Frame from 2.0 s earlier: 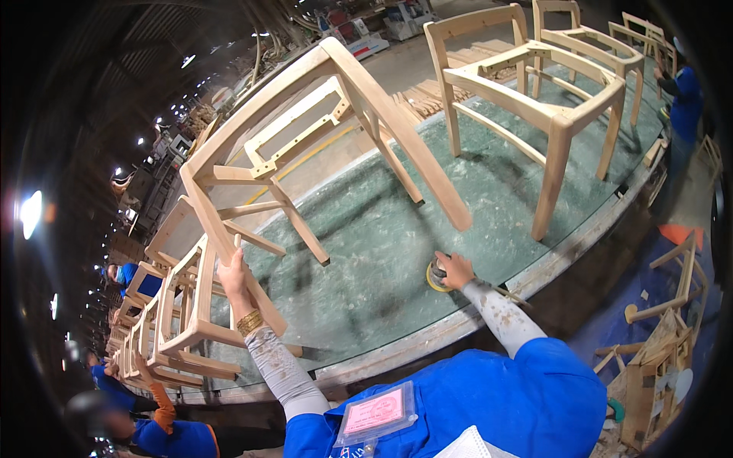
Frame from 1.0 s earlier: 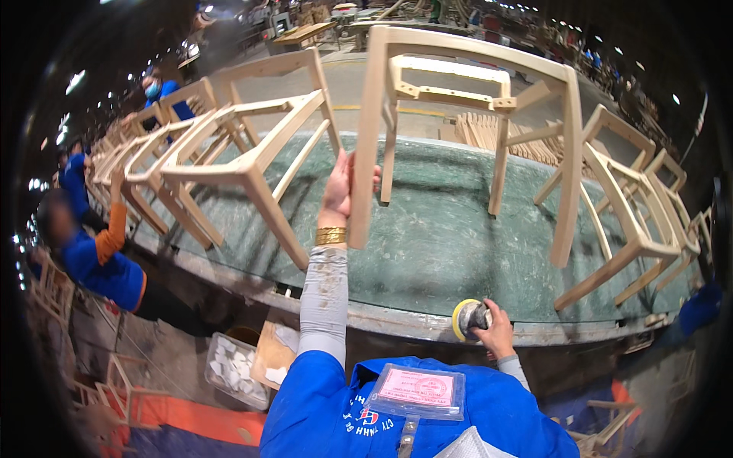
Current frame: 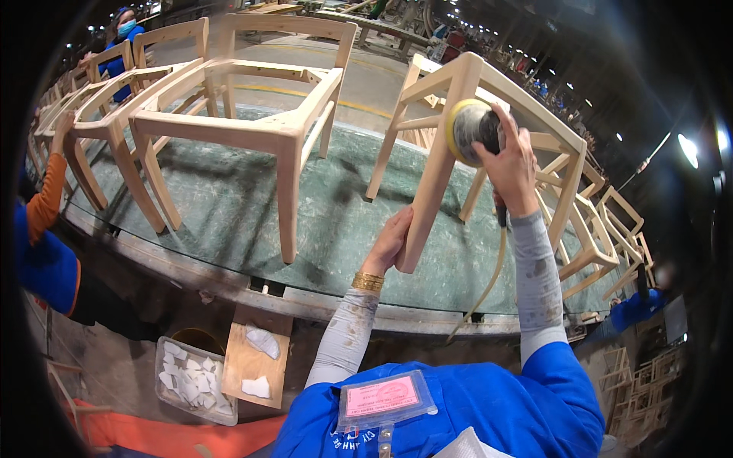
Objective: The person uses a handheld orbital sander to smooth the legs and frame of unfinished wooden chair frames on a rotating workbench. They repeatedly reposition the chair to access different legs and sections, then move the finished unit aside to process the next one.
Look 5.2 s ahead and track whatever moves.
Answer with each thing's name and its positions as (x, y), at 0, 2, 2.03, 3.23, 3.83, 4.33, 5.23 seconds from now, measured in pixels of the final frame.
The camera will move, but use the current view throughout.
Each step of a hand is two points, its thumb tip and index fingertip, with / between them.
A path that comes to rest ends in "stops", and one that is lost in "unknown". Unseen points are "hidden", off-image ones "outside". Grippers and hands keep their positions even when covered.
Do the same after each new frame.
orbital sander with yellow pad: (475, 132) (506, 184) (508, 182) (465, 120) (456, 118) (448, 125) (447, 119)
wooden chair frame: (475, 155) (473, 143) (473, 141) (465, 143) (467, 135) (461, 144) (477, 132)
left hand: (410, 208)/(424, 208) (410, 196)/(423, 195) (411, 196)/(424, 195) (417, 189)/(429, 193) (418, 183)/(430, 185) (418, 187)/(429, 191) (401, 176)/(427, 186)
right hand: (478, 149)/(495, 105) (508, 197)/(522, 154) (511, 197)/(527, 156) (471, 137)/(482, 97) (460, 137)/(468, 94) (453, 140)/(459, 98) (452, 138)/(459, 95)

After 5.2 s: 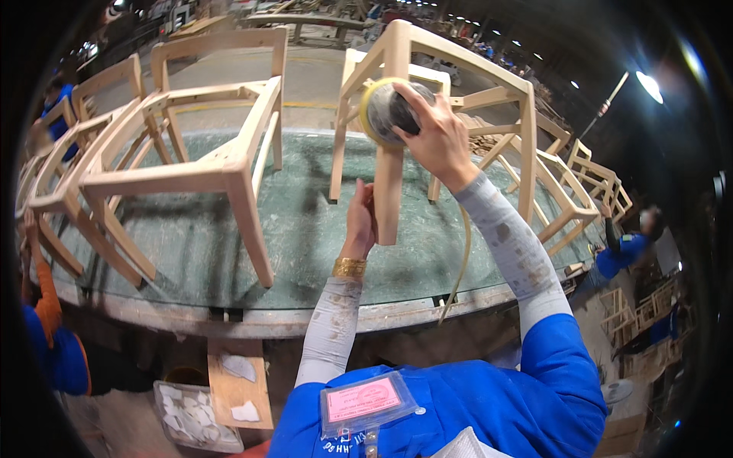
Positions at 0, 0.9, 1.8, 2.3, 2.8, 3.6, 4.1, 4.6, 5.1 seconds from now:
orbital sander with yellow pad: (393, 112) (456, 158) (367, 288) (367, 288) (367, 288) (364, 287) (353, 287) (380, 289) (485, 304)
wooden chair frame: (429, 114) (441, 128) (455, 138) (465, 153) (460, 148) (472, 160) stops
left hand: (357, 179)/(386, 183) (375, 188)/(385, 195) (375, 248)/(359, 244) (393, 237)/(383, 234) (408, 232)/(391, 215) (347, 277)/(326, 254) (270, 286)/(242, 267) (290, 280)/(263, 260) (413, 284)/(407, 274)
right hand: (401, 131)/(400, 85) (458, 167)/(485, 140) (515, 215)/(535, 206) (508, 220)/(520, 216) (503, 214)/(510, 216) (402, 305)/(397, 300) (363, 299)/(360, 266) (389, 297)/(387, 269) (494, 304)/(500, 284)

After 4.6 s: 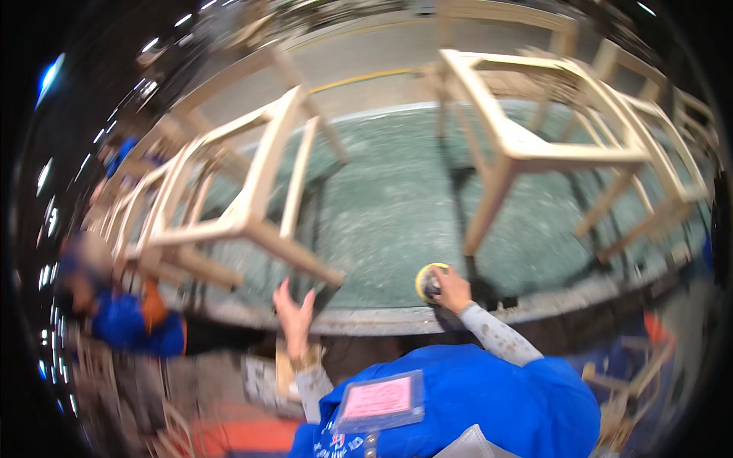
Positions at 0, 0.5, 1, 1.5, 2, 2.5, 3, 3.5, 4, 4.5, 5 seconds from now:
orbital sander with yellow pad: (432, 284) (548, 308) (653, 269) (643, 229) (639, 222) (642, 161) (637, 143) (640, 142) (642, 147) (639, 154) (648, 140)
left hand: (311, 295)/(287, 279) (433, 300)/(430, 286) (644, 233)/(650, 215) (653, 230)/(644, 218) (642, 212)/(634, 212) (644, 154)/(640, 155) (638, 134)/(636, 135) (642, 134)/(637, 133) (642, 138)/(638, 138) (641, 144)/(637, 144) (658, 132)/(655, 128)
right hand: (434, 297)/(430, 268) (553, 315)/(567, 287) (652, 283)/(664, 259) (647, 228)/(652, 210) (645, 241)/(650, 213) (695, 174)/(694, 166) (696, 178)/(694, 170) (696, 177)/(694, 170) (696, 177)/(695, 170) (696, 176)/(694, 170) (698, 174)/(697, 165)

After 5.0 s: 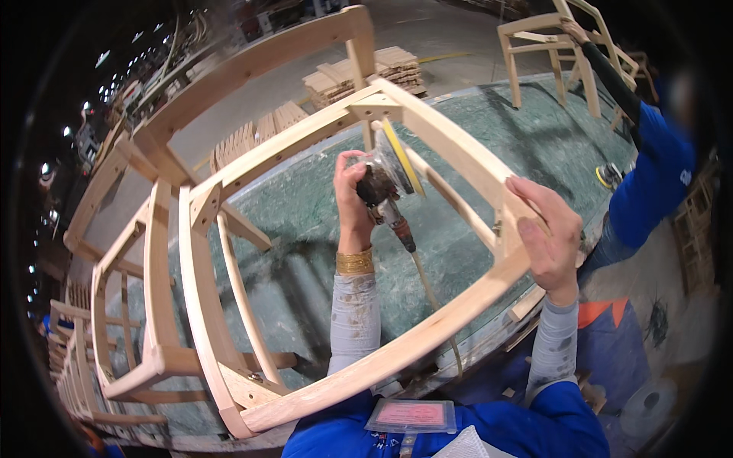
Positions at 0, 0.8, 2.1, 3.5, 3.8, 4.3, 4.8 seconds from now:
orbital sander with yellow pad: (385, 169) (364, 138) (402, 330) (245, 400) (258, 394) (261, 393) (278, 397)
left hand: (358, 166)/(362, 154) (351, 116)/(364, 113) (402, 351)/(384, 334) (225, 403)/(236, 398) (231, 412)/(239, 406) (205, 452)/(209, 448) (207, 455)/(211, 452)
right hand: (521, 219)/(520, 185) (505, 214)/(538, 155) (438, 420)/(439, 416) (252, 426)/(230, 404) (258, 408)/(238, 389) (236, 407)/(238, 384) (265, 411)/(257, 399)

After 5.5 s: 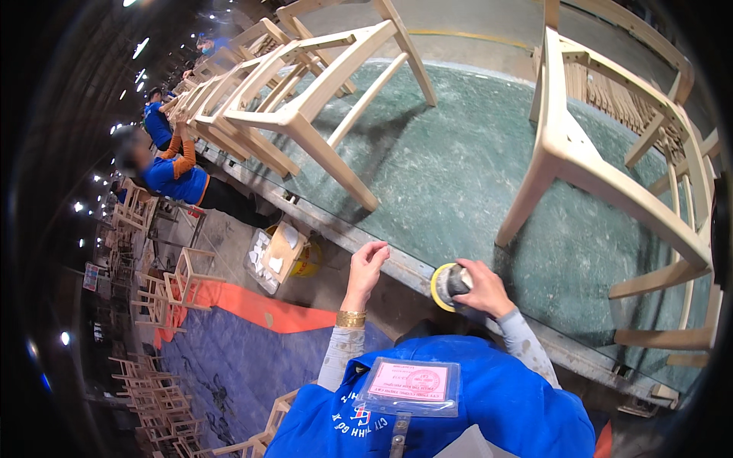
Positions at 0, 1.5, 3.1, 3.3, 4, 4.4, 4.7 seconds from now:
orbital sander with yellow pad: (454, 286) (498, 217) (498, 217) (487, 214) (484, 205) (454, 152) (408, 40)
wooden chair frame: (326, 92) (300, 92) (359, 56) (360, 50) (347, 60) (347, 51) (339, 55)
left hand: (385, 248)/(387, 244) (343, 166)/(324, 159) (227, 63)/(241, 65) (236, 53)/(252, 57) (229, 57)/(245, 66) (232, 61)/(249, 64) (230, 68)/(245, 70)
right hand: (458, 297)/(459, 260) (442, 10)/(448, 8) (471, 170)/(485, 162) (484, 217)/(500, 195) (476, 214)/(512, 194) (448, 179)/(472, 132) (424, 71)/(409, 17)

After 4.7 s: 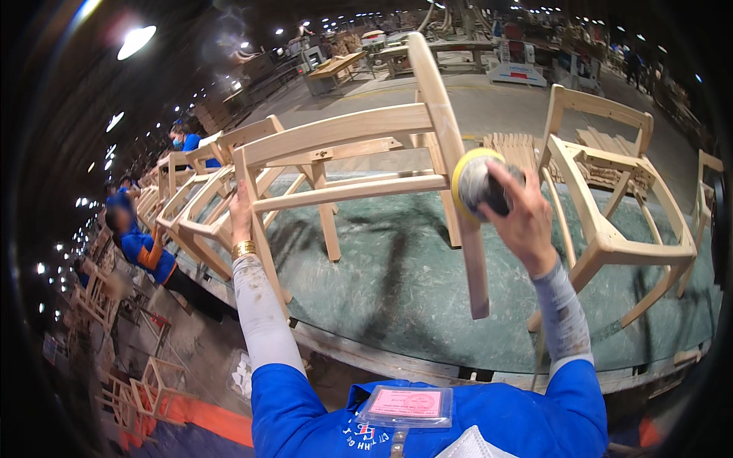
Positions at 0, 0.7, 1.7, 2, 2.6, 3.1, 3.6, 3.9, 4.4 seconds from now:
orbital sander with yellow pad: (486, 185) (475, 216) (242, 149) (238, 148) (280, 156) (371, 296) (416, 336) (395, 334) (395, 334)
wooden chair frame: (355, 177) (351, 185) (327, 185) (329, 186) (321, 184) (310, 199) (319, 188) (330, 187) (317, 210)
left hand: (242, 179)/(254, 183) (275, 223)/(282, 218) (282, 244)/(284, 242) (282, 244)/(285, 242) (286, 264)/(296, 253) (252, 246)/(290, 238) (270, 243)/(291, 245) (272, 269)/(290, 268) (316, 270)/(311, 262)
right hand: (489, 210)/(491, 165) (484, 225)/(488, 177) (270, 140)/(250, 115) (268, 136)/(248, 117) (315, 148)/(301, 108) (389, 301)/(388, 267) (421, 341)/(434, 315) (300, 273)/(317, 256) (320, 333)/(344, 311)

